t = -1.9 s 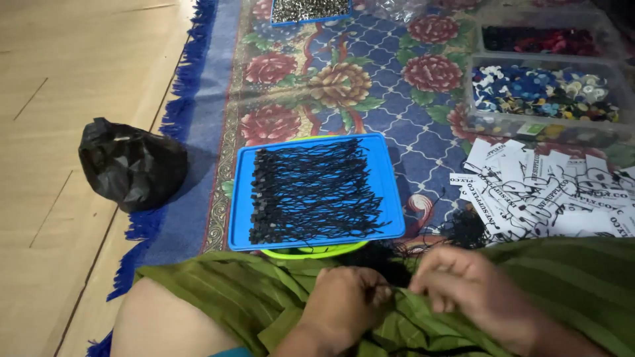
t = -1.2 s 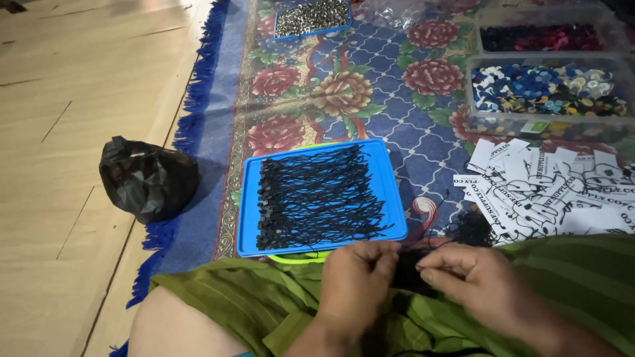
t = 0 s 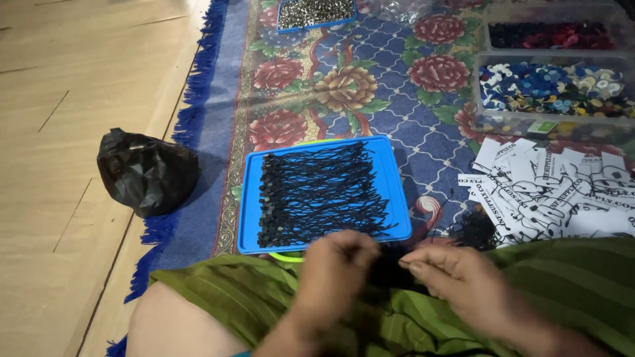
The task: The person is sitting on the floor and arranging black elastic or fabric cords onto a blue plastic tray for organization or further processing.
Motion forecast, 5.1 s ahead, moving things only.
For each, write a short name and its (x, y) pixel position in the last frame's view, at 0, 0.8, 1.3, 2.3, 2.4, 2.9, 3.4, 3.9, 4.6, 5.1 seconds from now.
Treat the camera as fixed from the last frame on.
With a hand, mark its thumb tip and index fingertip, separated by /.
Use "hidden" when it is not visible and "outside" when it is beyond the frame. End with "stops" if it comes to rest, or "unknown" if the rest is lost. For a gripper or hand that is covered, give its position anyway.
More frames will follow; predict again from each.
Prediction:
tangled bundle of black cords: (391, 270) (391, 270) (391, 270) (397, 274) (395, 275) (391, 272) (393, 259) (395, 273) (406, 279) (398, 269)
black cord with plastic tab: (389, 256) (316, 220) hidden hidden hidden hidden hidden hidden hidden hidden
black cord with plastic tab: hidden hidden hidden hidden hidden hidden (398, 281) (441, 252) (463, 237) (411, 260)
left hand: (368, 257)/(376, 255) (255, 224)/(255, 222) (248, 223)/(251, 226) (383, 292)/(382, 300) (375, 295)/(382, 295) (369, 279)/(370, 286) (388, 287)/(392, 294) (383, 298)/(381, 294) (375, 303)/(370, 304) (426, 278)/(434, 290)
right hand: (418, 272)/(402, 271) (382, 222)/(375, 222) (402, 231)/(398, 234) (426, 268)/(420, 275) (422, 274)/(414, 273) (426, 267)/(420, 272) (408, 291)/(395, 283) (490, 219)/(481, 212) (519, 201)/(510, 204) (425, 265)/(404, 263)

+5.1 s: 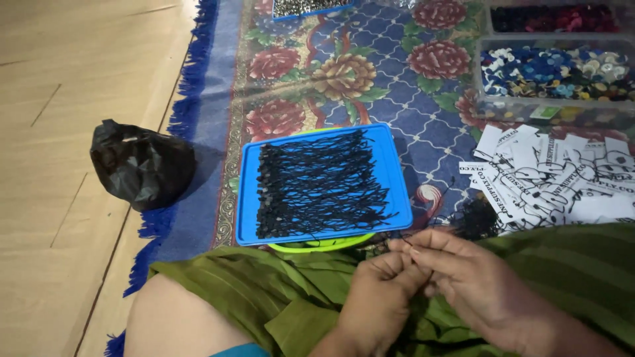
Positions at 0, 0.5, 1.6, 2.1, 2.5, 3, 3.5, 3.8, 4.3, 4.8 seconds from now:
tangled bundle of black cords: (395, 248) (395, 248) (395, 248) (395, 248) (393, 267) (405, 264) (402, 249) (402, 254) (401, 262) (401, 262)
black cord with plastic tab: (409, 248) (407, 248) (318, 216) (323, 220) hidden hidden hidden hidden hidden hidden
black cord with plastic tab: hidden hidden hidden hidden hidden hidden (426, 257) (422, 247) (378, 237) (392, 256)
left hand: (424, 265)/(433, 277) (393, 259)/(403, 270) (258, 222)/(262, 220) (256, 224)/(259, 228) (371, 297)/(376, 275) (385, 274)/(392, 277) (428, 275)/(428, 278) (422, 256)/(432, 249) (337, 220)/(343, 215) (381, 252)/(389, 256)
right hand: (423, 252)/(402, 250) (447, 222)/(433, 223) (390, 220)/(380, 217) (402, 224)/(390, 219) (420, 296)/(413, 286) (439, 270)/(419, 249) (436, 270)/(430, 258) (428, 262)/(405, 236) (444, 277)/(437, 258) (415, 273)/(413, 285)

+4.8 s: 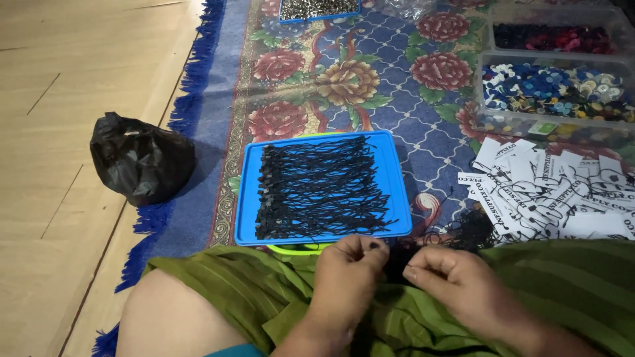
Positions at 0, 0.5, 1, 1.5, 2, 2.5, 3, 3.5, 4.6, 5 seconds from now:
tangled bundle of black cords: (400, 260) (400, 260) (400, 260) (400, 260) (400, 260) (403, 272) (411, 269) (408, 253) (415, 267) (415, 267)
black cord with plastic tab: (391, 258) (346, 227) (323, 221) (323, 216) hidden hidden hidden hidden hidden hidden
left hand: (381, 253)/(389, 257) (283, 211)/(288, 211) (262, 210)/(259, 211) (267, 219)/(261, 224) (287, 230)/(283, 234) (391, 297)/(393, 260) (400, 280)/(398, 286) (419, 281)/(417, 282) (409, 273)/(413, 277) (417, 270)/(417, 272)
right hand: (413, 275)/(410, 287) (409, 249)/(404, 254) (390, 233)/(382, 233) (387, 220)/(379, 215) (440, 254)/(443, 263) (426, 287)/(414, 272) (421, 266)/(414, 258) (425, 271)/(421, 265) (427, 274)/(426, 280) (430, 296)/(400, 242)

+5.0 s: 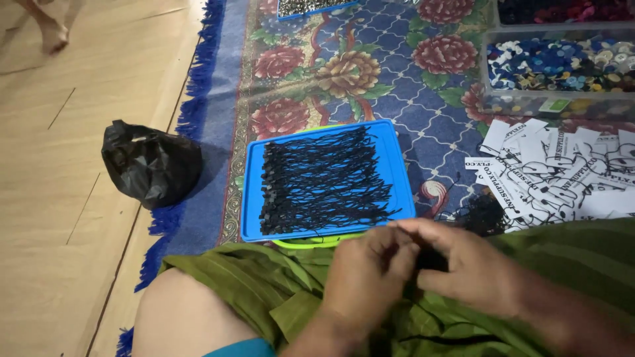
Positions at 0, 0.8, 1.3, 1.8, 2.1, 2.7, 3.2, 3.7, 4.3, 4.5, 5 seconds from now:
tangled bundle of black cords: (427, 260) (427, 260) (427, 260) (427, 260) (427, 260) (427, 260) (427, 260) (427, 260) (427, 260) (427, 260) (418, 283)
black cord with plastic tab: (413, 242) (364, 212) (334, 193) (315, 195) (322, 193) hidden hidden hidden hidden hidden hidden
left hand: (406, 255)/(408, 257) (311, 204)/(308, 205) (275, 196)/(280, 199) (257, 199)/(256, 200) (263, 200)/(263, 202) (225, 222)/(223, 226) (156, 281)/(145, 287) outside (365, 287)/(355, 280) (398, 276)/(400, 277) (410, 280)/(407, 236)
right hand: (424, 281)/(393, 229) (432, 229)/(414, 228) (406, 200)/(394, 197) (376, 194)/(372, 191) (384, 190)/(379, 189) (395, 200)/(396, 191) (433, 218)/(434, 209) (449, 218)/(451, 216) (440, 273)/(430, 253) (427, 265)/(419, 253) (411, 267)/(401, 265)

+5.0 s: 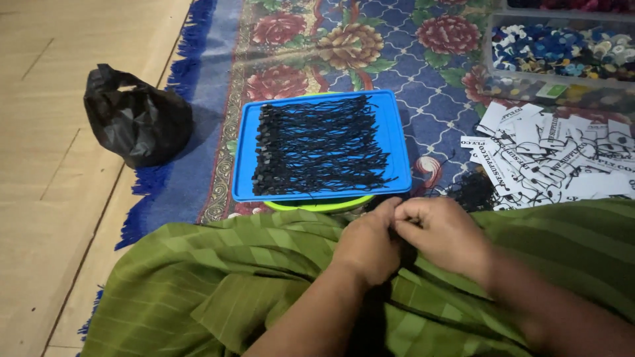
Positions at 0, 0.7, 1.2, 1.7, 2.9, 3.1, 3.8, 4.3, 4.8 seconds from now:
tangled bundle of black cords: (405, 246) (390, 210) (390, 210) (390, 210) (393, 202) (399, 209) stops
black cord with plastic tab: hidden (406, 230) (350, 184) (314, 173) hidden hidden hidden hidden hidden
black cord with plastic tab: hidden hidden hidden hidden (389, 223) (408, 218) (402, 209) (372, 200) (323, 156)
left hand: (399, 238)/(397, 201) (402, 241)/(404, 252) (290, 186)/(300, 178) (258, 177)/(261, 176) (401, 239)/(401, 219) (395, 233)/(395, 228) (370, 218)/(376, 222) (321, 202)/(327, 201) (258, 160)/(263, 158)
right hand: (400, 228)/(391, 227) (410, 231)/(397, 220) (411, 195)/(400, 192) (382, 175)/(371, 174) (403, 230)/(400, 233) (429, 217)/(426, 222) (435, 205)/(430, 209) (433, 210)/(428, 208) (396, 164)/(389, 160)

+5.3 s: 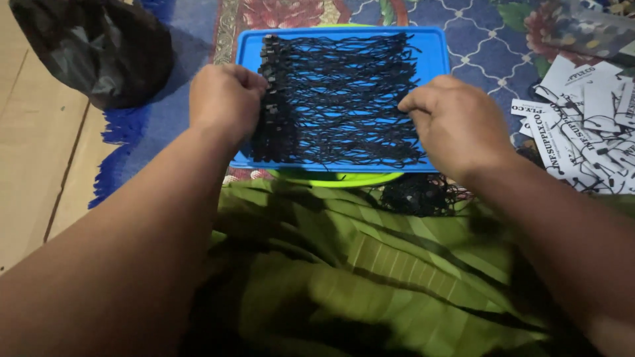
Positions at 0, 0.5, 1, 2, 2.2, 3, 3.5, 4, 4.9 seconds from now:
tangled bundle of black cords: (417, 194) (417, 194) (410, 202) (426, 224) (422, 229) (424, 230) (417, 223) (423, 223) (424, 231)
black cord with plastic tab: hidden hidden hidden (419, 203) (426, 240) (435, 247) (412, 239) (427, 229) (435, 232)
left hand: (253, 90)/(259, 92) (310, 147)/(320, 143) (419, 241)/(429, 214) (381, 221)/(384, 211) (432, 276)/(420, 233) (435, 291)/(438, 260) (395, 229)/(400, 232) (410, 245)/(400, 220) (416, 263)/(411, 272)
right hand: (421, 110)/(406, 112) (477, 175)/(474, 179) (425, 238)/(421, 226) (467, 216)/(458, 207) (439, 246)/(427, 250) (454, 233)/(440, 241) (416, 268)/(409, 250) (452, 231)/(455, 226) (482, 195)/(476, 192)

